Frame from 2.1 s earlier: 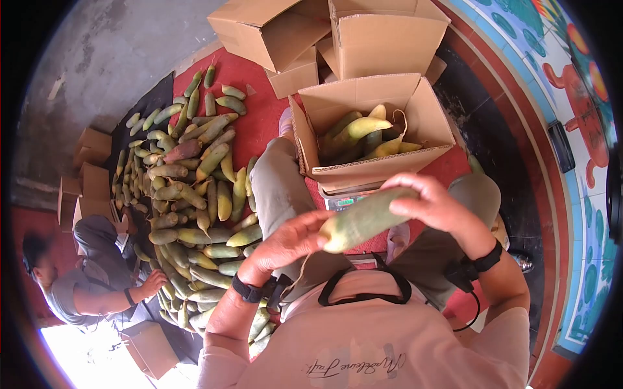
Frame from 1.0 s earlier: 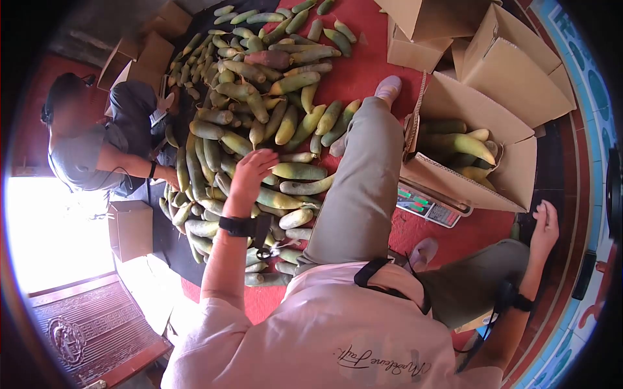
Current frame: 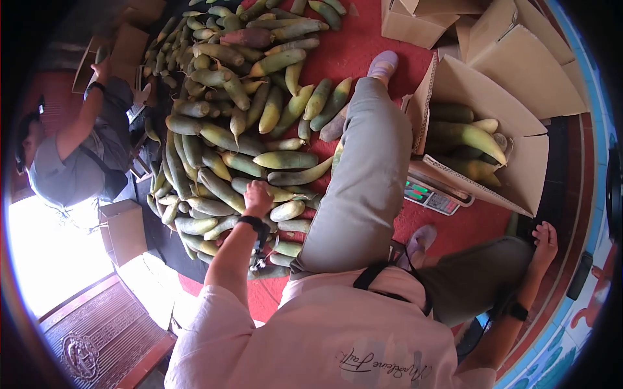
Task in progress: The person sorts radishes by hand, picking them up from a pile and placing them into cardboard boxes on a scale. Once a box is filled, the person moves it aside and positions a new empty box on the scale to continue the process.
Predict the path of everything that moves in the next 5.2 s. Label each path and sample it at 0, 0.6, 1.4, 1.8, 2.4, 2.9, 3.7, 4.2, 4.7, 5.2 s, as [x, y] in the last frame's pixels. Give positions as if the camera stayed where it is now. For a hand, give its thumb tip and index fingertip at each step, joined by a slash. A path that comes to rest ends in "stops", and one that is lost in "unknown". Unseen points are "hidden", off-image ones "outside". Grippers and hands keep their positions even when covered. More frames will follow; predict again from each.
large green radish with long root: [276, 193] [262, 181] [234, 158] [352, 177] [459, 209] [490, 159] [448, 152] stops
left hand: [269, 196]/[266, 187] [279, 197]/[273, 181] [222, 169]/[214, 157] [321, 208]/[319, 168] [452, 226]/[451, 191] [400, 164]/[414, 149] [402, 166]/[416, 161] [405, 168]/[419, 164] [389, 166]/[408, 165] [219, 143]/[239, 138]
right hand: [546, 225]/[544, 220] [557, 237]/[554, 232] [557, 239]/[556, 235] [553, 239]/[550, 231] [480, 274]/[494, 228] [511, 194]/[520, 168] [554, 229]/[551, 224] [546, 242]/[541, 238] [546, 242]/[542, 238] [544, 237]/[541, 234]

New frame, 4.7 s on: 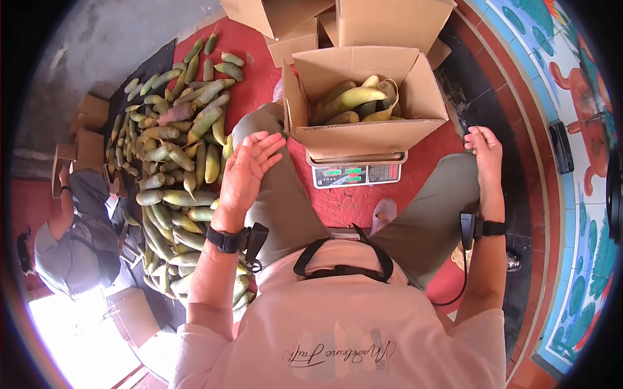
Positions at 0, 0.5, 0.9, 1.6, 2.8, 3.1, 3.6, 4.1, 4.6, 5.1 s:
yellow-green radish with thin root: hidden hidden hidden hidden [193, 109] [279, 84] [312, 110] [314, 94] stops
left hand: [247, 141]/[268, 136] [165, 185]/[179, 180] [198, 209]/[201, 209] [200, 204]/[194, 205] [129, 112]/[141, 132] [213, 30]/[222, 51] [316, 84]/[319, 101] [256, 94]/[269, 95] [208, 155]/[219, 156] [225, 203]/[231, 205]

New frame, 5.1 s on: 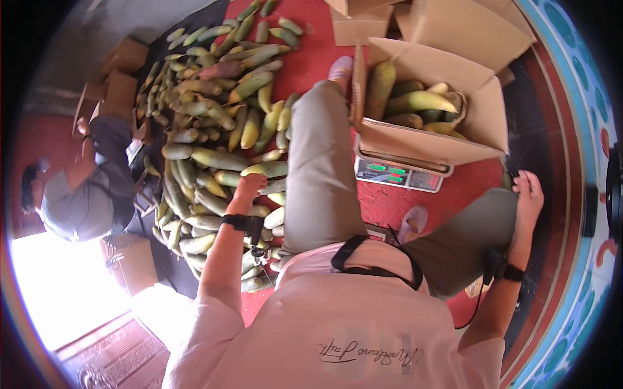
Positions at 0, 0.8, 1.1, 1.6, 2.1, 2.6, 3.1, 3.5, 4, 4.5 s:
green radish with yellow tip: [287, 112] [287, 112] [287, 112] [287, 112] [289, 114] [276, 76] [398, 90] stops
left hand: [261, 175]/[266, 178] [250, 171]/[245, 168] [256, 174]/[248, 167] [275, 141]/[270, 137] [293, 125]/[287, 130] [253, 89]/[265, 98] [371, 74]/[372, 74] [342, 98]/[342, 89] [340, 101]/[338, 94] [342, 85]/[344, 84]

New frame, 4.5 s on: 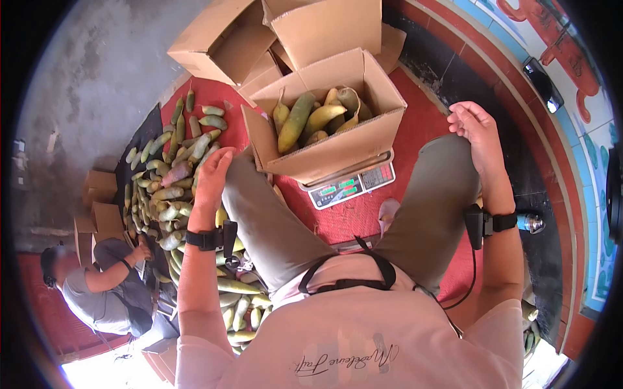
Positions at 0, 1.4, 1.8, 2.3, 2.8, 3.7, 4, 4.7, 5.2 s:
open cardboard box of radishes: [324, 117] [327, 118] [362, 105] [479, 168] [477, 244] [472, 261] stops
second cardboard box of radishes: hidden [482, 341] [482, 341] [482, 341] [482, 341] [482, 341] [475, 340] [472, 341] [453, 359]
left hand: [230, 153]/[235, 149] [258, 136]/[257, 143] [278, 89]/[272, 96] [439, 120]/[431, 125] [463, 209]/[453, 210] [281, 74]/[272, 82] [177, 93]/[176, 102] [287, 156]/[283, 138] [295, 160]/[289, 144]
right hand: [459, 107]/[452, 109] [399, 101]/[396, 101] [448, 119]/[445, 118] [533, 216]/[531, 219] [513, 286]/[512, 289] [477, 312]/[477, 314] [457, 311]/[458, 310] [446, 318]/[449, 317] [417, 344]/[419, 344]

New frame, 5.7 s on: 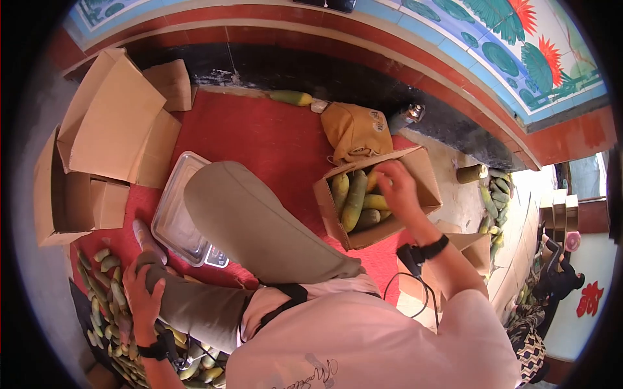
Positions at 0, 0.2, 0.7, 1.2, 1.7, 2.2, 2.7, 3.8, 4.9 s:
open cardboard box of radishes: [376, 197] [376, 197] [378, 191] [371, 197] [422, 202] [445, 204] hidden hidden hidden
empty cardboard box: [109, 117] [109, 117] [109, 117] [109, 117] [109, 117] [109, 117] [108, 110] [152, 175] [157, 195]
left hand: [161, 283]/[146, 269] [162, 287]/[146, 272] [160, 300]/[142, 285] [158, 301]/[141, 285] [157, 297]/[143, 281] [164, 300]/[145, 286] [162, 308]/[144, 297] [153, 306]/[140, 302] [153, 301]/[139, 296]
right hand: [379, 174]/[381, 170] [303, 152]/[302, 149] [300, 188]/[303, 184] [319, 206]/[319, 202] [383, 216]/[384, 214] [350, 168]/[354, 169] [108, 126]/[102, 119] [150, 208]/[145, 204] [184, 193]/[169, 188]

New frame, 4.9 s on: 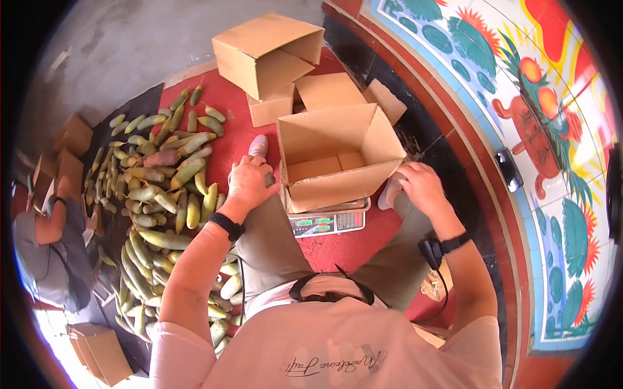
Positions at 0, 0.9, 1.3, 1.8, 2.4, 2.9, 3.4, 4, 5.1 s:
smooth green tapered radish: hidden hidden [213, 245] [213, 245] [213, 245] [213, 245] [216, 242] [221, 246] [250, 178]
left hand: [274, 187]/[269, 172] [260, 217]/[257, 193] [271, 244]/[270, 212] [293, 258]/[290, 226] [203, 258]/[198, 257] [202, 264]/[197, 268] [202, 254]/[194, 245] [217, 256]/[208, 257] [232, 216]/[211, 187]
right hand: [403, 182]/[402, 171] [426, 192]/[427, 189] [422, 190]/[426, 188] [411, 178]/[416, 176] [429, 193]/[429, 190] [429, 193]/[430, 192] [429, 192]/[431, 193] [429, 193]/[430, 193] [314, 171]/[297, 133]

